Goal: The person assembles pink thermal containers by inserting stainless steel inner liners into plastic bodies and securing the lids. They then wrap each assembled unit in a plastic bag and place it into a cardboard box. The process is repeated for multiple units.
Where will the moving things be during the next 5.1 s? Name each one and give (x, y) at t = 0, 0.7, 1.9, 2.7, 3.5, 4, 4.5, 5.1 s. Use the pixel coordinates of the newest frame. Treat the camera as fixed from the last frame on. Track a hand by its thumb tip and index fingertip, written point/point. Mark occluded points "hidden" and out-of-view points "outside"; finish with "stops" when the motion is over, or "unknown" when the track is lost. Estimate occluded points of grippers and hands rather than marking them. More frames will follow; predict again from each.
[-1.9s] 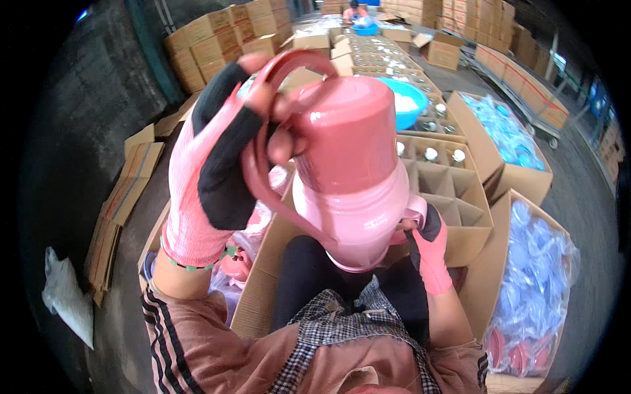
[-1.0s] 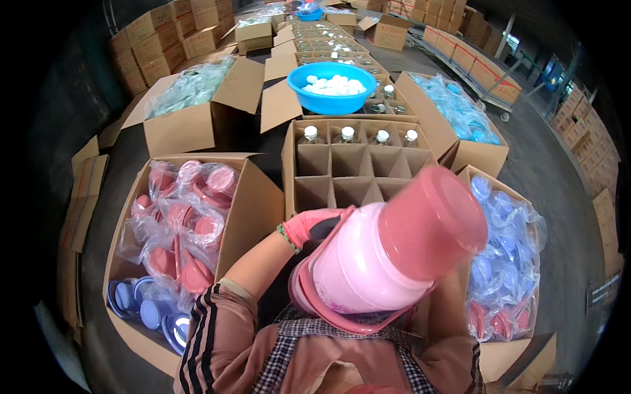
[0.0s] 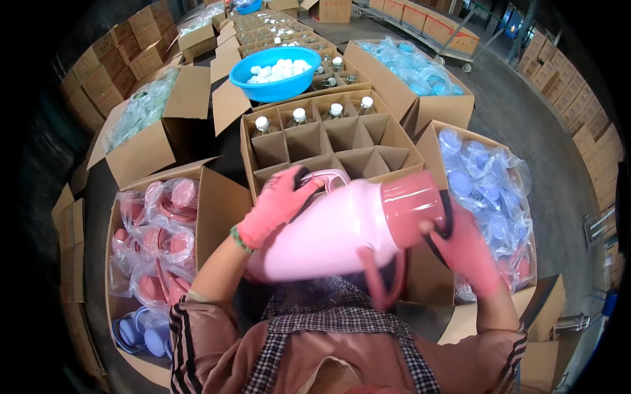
pink thermos body: (340, 229) (347, 268) (322, 235) (306, 257) (298, 250) (307, 241) stops
round pink base cap with black center: (251, 272) (243, 260) (320, 187) (293, 192) (269, 115) (241, 164) (229, 166) (225, 160)
silver inner liner: (262, 128) (262, 128) (262, 128) (262, 128) (262, 128) (262, 128) (259, 132) (248, 109)
left hand: (323, 191)/(313, 181) (323, 254)/(314, 232) (315, 296)/(288, 277) (285, 212)/(281, 186) (273, 161)/(267, 142) (241, 172)/(237, 165) (229, 179)/(225, 174) (215, 179)/(219, 169)
right hand: (423, 231)/(433, 196) (444, 219)/(452, 214) (316, 293)/(318, 281) (338, 176)/(328, 176) (290, 156)/(284, 110) (255, 151)/(256, 136) (257, 136)/(261, 120) (255, 90)/(263, 74)

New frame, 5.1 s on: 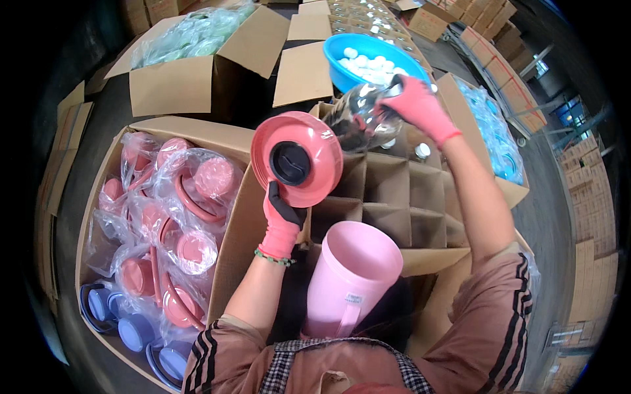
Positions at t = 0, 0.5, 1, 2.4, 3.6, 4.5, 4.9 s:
pink thermos body: (350, 281) (350, 281) (350, 281) (350, 281) (334, 312) (328, 304) (334, 320)
round pink base cap with black center: (295, 160) (255, 197) (297, 223) (369, 243) (386, 272) (371, 262) (385, 274)
silver inner liner: (361, 118) (382, 136) (389, 216) (362, 271) hidden hidden hidden
left hand: (272, 179)/(281, 165) (320, 164)/(343, 161) (321, 219)/(325, 212) (338, 234)/(340, 210) (341, 309)/(373, 269) (332, 225)/(353, 222) (352, 261)/(361, 249)
right hand: (382, 101)/(396, 84) (431, 242)/(440, 211) (419, 228)/(413, 204) (411, 229)/(392, 222) (390, 312)/(405, 280) (418, 241)/(399, 234) (425, 257)/(404, 238)

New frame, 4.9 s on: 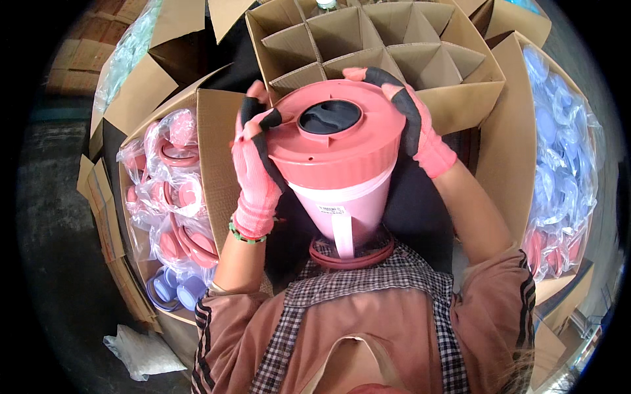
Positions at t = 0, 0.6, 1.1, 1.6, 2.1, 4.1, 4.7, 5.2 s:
round pink base cap with black center: (333, 126) (331, 130) (330, 129) (329, 133) (327, 131) (326, 128) (324, 131) (318, 133)
left hand: (250, 126)/(282, 108) (311, 209)/(288, 132) (314, 197)/(301, 140) (297, 198)/(282, 144) (296, 188)/(276, 132) (306, 195)/(296, 153) (316, 198)/(297, 144) (315, 197)/(292, 158)
right hand: (387, 83)/(357, 74) (375, 194)/(375, 134) (359, 191)/(359, 140) (369, 193)/(357, 143) (374, 188)/(362, 145) (359, 188)/(357, 141) (370, 185)/(357, 136) (365, 176)/(356, 129)

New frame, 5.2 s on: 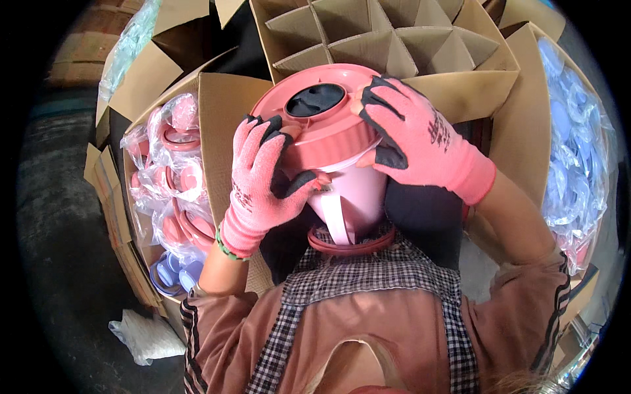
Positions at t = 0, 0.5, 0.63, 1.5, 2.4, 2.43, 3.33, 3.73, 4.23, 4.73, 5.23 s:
pink thermos body: (345, 197) (342, 190) (348, 182) (369, 190) (363, 193) (359, 194) (352, 192) (345, 186) (366, 168) (374, 163) (376, 179)
round pink base cap with black center: (318, 111) (318, 111) (335, 102) (358, 112) (335, 107) (329, 107) (325, 109) (322, 109) (359, 104) (376, 101) (377, 130)
left hand: (315, 180)/(289, 138) (313, 189)/(294, 130) (313, 186)/(297, 121) (286, 85)/(309, 90) (319, 177)/(300, 116) (319, 178)/(300, 118) (333, 183)/(307, 128) (266, 99)/(273, 76) (303, 85)/(315, 53) (314, 90)/(312, 55) (327, 105)/(329, 69)
right hand: (370, 159)/(360, 107) (385, 93)/(373, 54) (392, 20)/(359, 32) (318, 59)/(325, 78) (381, 170)/(369, 108) (382, 166)/(368, 101) (389, 146)/(374, 84) (378, 100)/(378, 77) (412, 94)/(407, 78) (400, 65)/(394, 57) (375, 123)/(377, 110)

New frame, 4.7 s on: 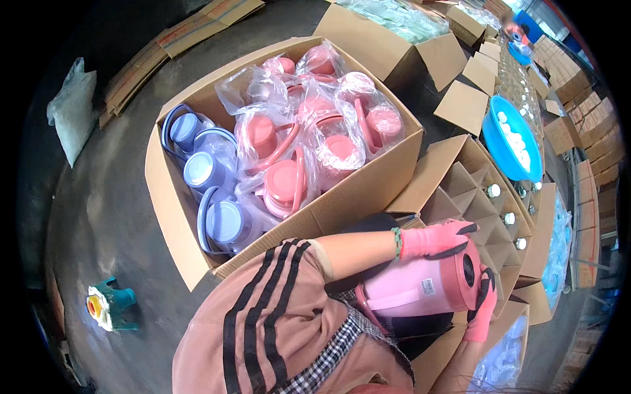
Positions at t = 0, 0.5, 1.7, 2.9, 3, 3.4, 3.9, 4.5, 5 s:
pink thermos body: (409, 286) (406, 295) (409, 277) (409, 277) (409, 277) (442, 260) (419, 241) (277, 90) (228, 121)
round pink base cap with black center: (463, 273) (459, 285) (459, 261) (459, 261) (459, 261) (480, 220) (438, 151) hidden hidden
clear plastic bag: hidden hidden (391, 149) (442, 227) (425, 215) (455, 189) (418, 189) (251, 63) (218, 91)
left hand: (465, 245)/(474, 229) (462, 256)/(469, 241) (383, 306)/(399, 283) (363, 298)/(380, 290) (374, 306)/(386, 296) (431, 269)/(430, 268) (388, 263)/(392, 259) (260, 129)/(257, 109) (207, 161)/(225, 133)
right hand: (485, 273)/(482, 265) (465, 283)/(468, 279) (437, 264)/(437, 244) (429, 289)/(432, 279) (425, 285)/(429, 275) (431, 301)/(443, 287) (420, 322)/(431, 307) (373, 139)/(373, 99) (235, 136)/(256, 105)

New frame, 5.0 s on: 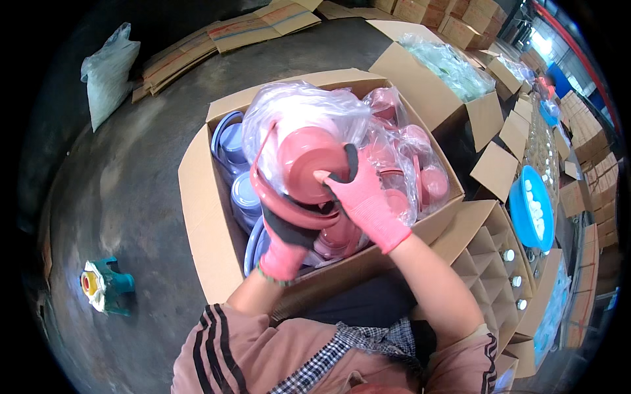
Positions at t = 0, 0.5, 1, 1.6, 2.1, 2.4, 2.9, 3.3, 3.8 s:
pink thermos body: (308, 153) (302, 119) (296, 127) hidden hidden hidden hidden hidden hidden
blue thermos in plastic bag: hidden hidden hidden hidden outside outside outside outside (517, 350)
left hand: (281, 192)/(302, 165) (269, 115)/(270, 110) (289, 120)/(279, 115) (556, 388)/(553, 381) (445, 379)/(461, 378) (423, 364)/(439, 360) (414, 341)/(429, 336) (436, 338)/(454, 331) (445, 351)/(459, 336)
right hand: (316, 174)/(339, 145) (370, 226)/(376, 200) (525, 390)/(556, 366) outside outside outside outside unknown

